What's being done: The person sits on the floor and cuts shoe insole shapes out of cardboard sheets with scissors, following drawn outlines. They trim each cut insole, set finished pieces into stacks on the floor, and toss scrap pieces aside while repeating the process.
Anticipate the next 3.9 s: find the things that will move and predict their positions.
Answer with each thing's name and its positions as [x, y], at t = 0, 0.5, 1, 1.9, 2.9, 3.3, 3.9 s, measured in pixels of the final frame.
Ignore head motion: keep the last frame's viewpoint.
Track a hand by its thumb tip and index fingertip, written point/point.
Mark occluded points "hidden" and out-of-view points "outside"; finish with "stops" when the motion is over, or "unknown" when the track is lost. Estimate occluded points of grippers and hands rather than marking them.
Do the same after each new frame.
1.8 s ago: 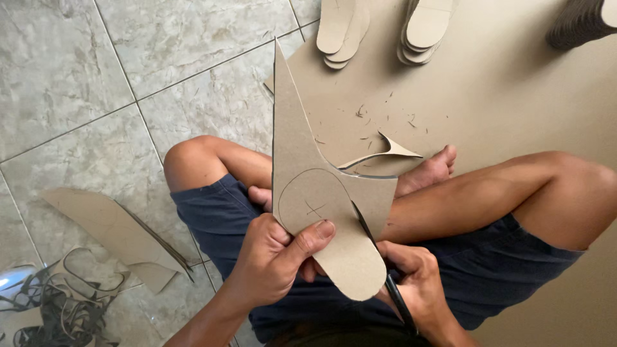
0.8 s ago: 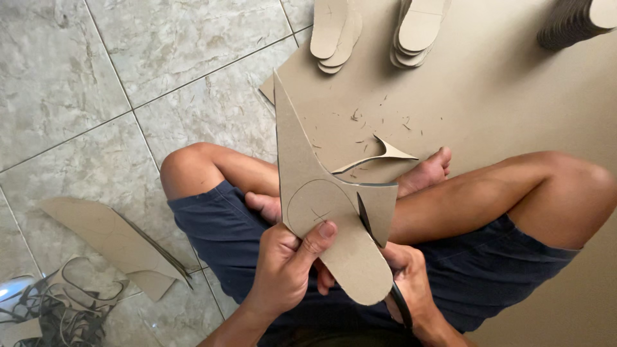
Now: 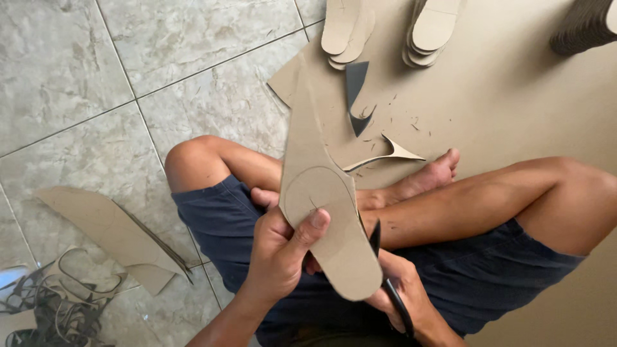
black scissors: [385, 278] [389, 276] [389, 275] [384, 269] [392, 268] [389, 273] [387, 258]
cardboard insole piece: [333, 229] [346, 251] [345, 254] [340, 270] [332, 274] [297, 272] [301, 237]
left hand: [318, 215]/[329, 223] [339, 232]/[349, 239] [339, 231]/[349, 250] [340, 247]/[353, 251] [339, 260]/[357, 255] [320, 243]/[342, 253] [338, 225]/[339, 216]
right hand: [361, 284]/[350, 258] [358, 276]/[354, 253] [357, 274]/[358, 259] [364, 276]/[362, 263] [374, 284]/[373, 269] [371, 298]/[375, 278] [377, 282]/[365, 250]

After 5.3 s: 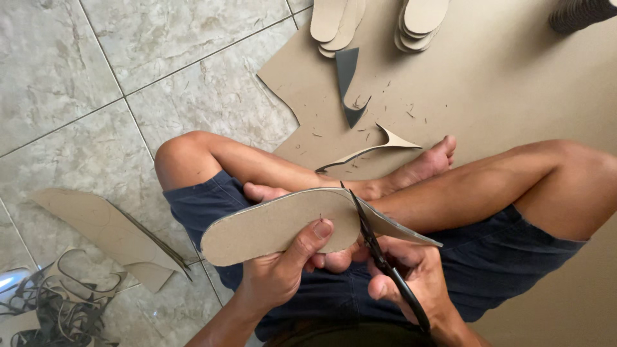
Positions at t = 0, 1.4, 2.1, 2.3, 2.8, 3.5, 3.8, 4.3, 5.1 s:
black scissors: [380, 258] [379, 264] [382, 265] [399, 253] [392, 220] [397, 199] [398, 210] [428, 212] [447, 180]
cardboard insole piece: [281, 227] [293, 229] [291, 224] [293, 227] [364, 206] [365, 198] [356, 215] [359, 215] [392, 178]
dark wedge-shaped offcut: [348, 83] [348, 83] [348, 83] [348, 83] [348, 83] [348, 83] [348, 83] [348, 83] [371, 122]
thin curved cardboard scrap: [392, 141] [392, 141] [392, 141] [392, 141] [370, 102] [377, 99] [377, 99] [377, 99] [381, 121]
gray forked offcut: hidden hidden [343, 201] [297, 153] stops
left hand: [322, 224]/[330, 224] [328, 250]/[337, 241] [316, 252]/[328, 235] [319, 252]/[332, 239] [364, 219]/[364, 190] [352, 194]/[362, 171] [353, 199]/[356, 190] [359, 191]/[362, 181] [373, 124]/[367, 112]
right hand: [377, 290]/[362, 260] [385, 305]/[367, 273] [380, 314]/[386, 285] [383, 287]/[392, 276] [379, 221]/[358, 225] [386, 223]/[375, 225] [394, 228]/[378, 227] [413, 238]/[408, 220] [412, 188]/[411, 184]

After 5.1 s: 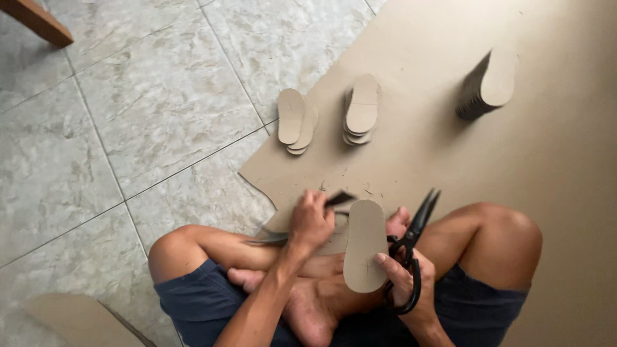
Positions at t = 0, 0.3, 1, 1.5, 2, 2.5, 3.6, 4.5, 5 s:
black scissors: [407, 243] [361, 118] [342, 173] [332, 173] [305, 204] [312, 190] [315, 196] [316, 248] [343, 295]
cardboard insole piece: [365, 246] [334, 107] [365, 101] stops
dark wedge-shaped offcut: [335, 200] [351, 244] [244, 225] outside hidden hidden hidden hidden hidden
thin curved cardboard scrap: [342, 199] [358, 249] [246, 237] outside hidden hidden hidden hidden hidden
gray forked offcut: [270, 238] [270, 238] [270, 238] [270, 238] [270, 238] [295, 226] hidden hidden hidden
cardboard sheet with insole outlines: [82, 323] [82, 323] [82, 323] [82, 323] [82, 323] [82, 323] [104, 326] [176, 233] [296, 227]
left hand: [338, 201]/[332, 191] [347, 251]/[339, 234] [238, 224]/[240, 214] outside [187, 262]/[169, 252] [290, 218]/[288, 204] [129, 323]/outside [191, 267]/[190, 254] [280, 274]/[286, 261]
right hand: [379, 254]/[378, 250] [339, 134]/[347, 146] [322, 174]/[330, 177] [311, 183]/[323, 177] [283, 216]/[307, 208] [291, 195]/[309, 197] [298, 208]/[310, 200] [311, 250]/[315, 262] [345, 324]/[326, 286]

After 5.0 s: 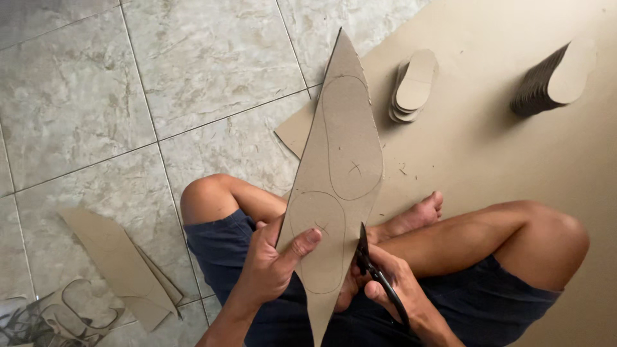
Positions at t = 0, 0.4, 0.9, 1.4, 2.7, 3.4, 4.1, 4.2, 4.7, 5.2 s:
black scissors: [369, 266] [365, 279] [369, 280] [371, 300] [372, 278] [363, 287] [366, 284] [364, 278] [374, 280] [367, 281]
cardboard sheet with insole outlines: [333, 193] [326, 208] [336, 221] [337, 271] [311, 233] [288, 209] [292, 218] [288, 240] [285, 246] [295, 215]
left hand: [316, 233]/[320, 223] [304, 243]/[313, 232] [311, 255]/[320, 247] [326, 290]/[335, 281] [316, 242]/[302, 215] [288, 218]/[290, 206] [298, 226]/[301, 218] [295, 247]/[294, 233] [302, 254]/[294, 237] [297, 226]/[299, 215]
right hand: [371, 292]/[349, 256] [358, 304]/[357, 292] [364, 310]/[360, 290] [373, 325]/[371, 325] [367, 293]/[353, 259] [364, 306]/[345, 284] [361, 304]/[345, 278] [368, 304]/[346, 273] [374, 298]/[352, 280] [361, 298]/[346, 265]

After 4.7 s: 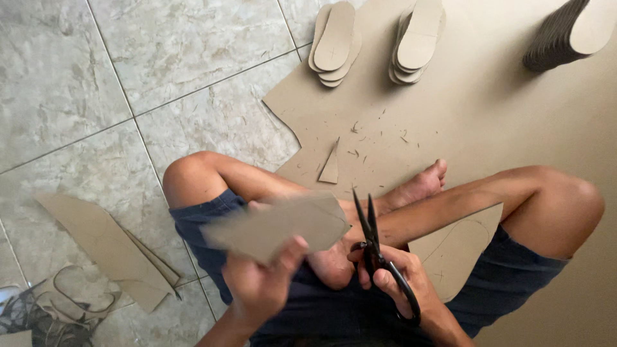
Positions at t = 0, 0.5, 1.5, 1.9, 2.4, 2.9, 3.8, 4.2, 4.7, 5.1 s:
black scissors: [375, 255] [368, 257] [374, 265] [373, 271] [378, 271] [382, 274] [380, 266] [378, 274] stops
cardboard sheet with insole outlines: [280, 227] [289, 193] [301, 192] [300, 194] [316, 212] [324, 226] [337, 254] [333, 266] [328, 267] [327, 269]
left hand: [298, 235]/[289, 217] [291, 206]/[293, 193] [301, 202]/[307, 194] [298, 202]/[302, 193] [315, 219]/[321, 208] [323, 231]/[329, 222] [329, 240]/[338, 234] [328, 253]/[337, 241] [326, 255]/[337, 246] [327, 256]/[343, 246]
right hand: [375, 274]/[352, 255] [362, 277]/[345, 241] [360, 295]/[357, 266] [354, 292]/[363, 274] [353, 277]/[361, 263] [356, 282]/[361, 268] [365, 276]/[360, 257] [365, 282]/[360, 267] [363, 287]/[359, 267] [362, 287]/[361, 274]

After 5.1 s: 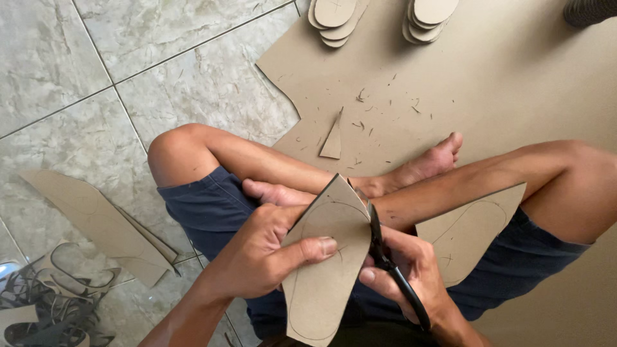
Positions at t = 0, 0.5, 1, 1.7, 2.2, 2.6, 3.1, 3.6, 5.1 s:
black scissors: [383, 258] [391, 245] [375, 249] [375, 255] [380, 261] [379, 260] [378, 256] [376, 260] [382, 266]
cardboard sheet with insole outlines: [326, 260] [316, 227] [301, 242] [292, 239] [290, 239] [285, 226] [290, 191] [295, 195] [330, 228]
left hand: [326, 248]/[344, 235] [335, 222]/[330, 185] [335, 231]/[322, 194] [327, 232]/[330, 216] [329, 245]/[338, 227] [324, 244]/[337, 226] [290, 192]/[298, 185] [295, 200]/[300, 208] [327, 225]/[330, 238]
right hand: [363, 274]/[363, 258] [372, 273]/[372, 260] [371, 280]/[355, 240] [367, 287]/[358, 254] [386, 294]/[365, 261] [386, 299]/[359, 256] [379, 295]/[362, 265] [382, 304]/[360, 266] [363, 277]/[369, 265]

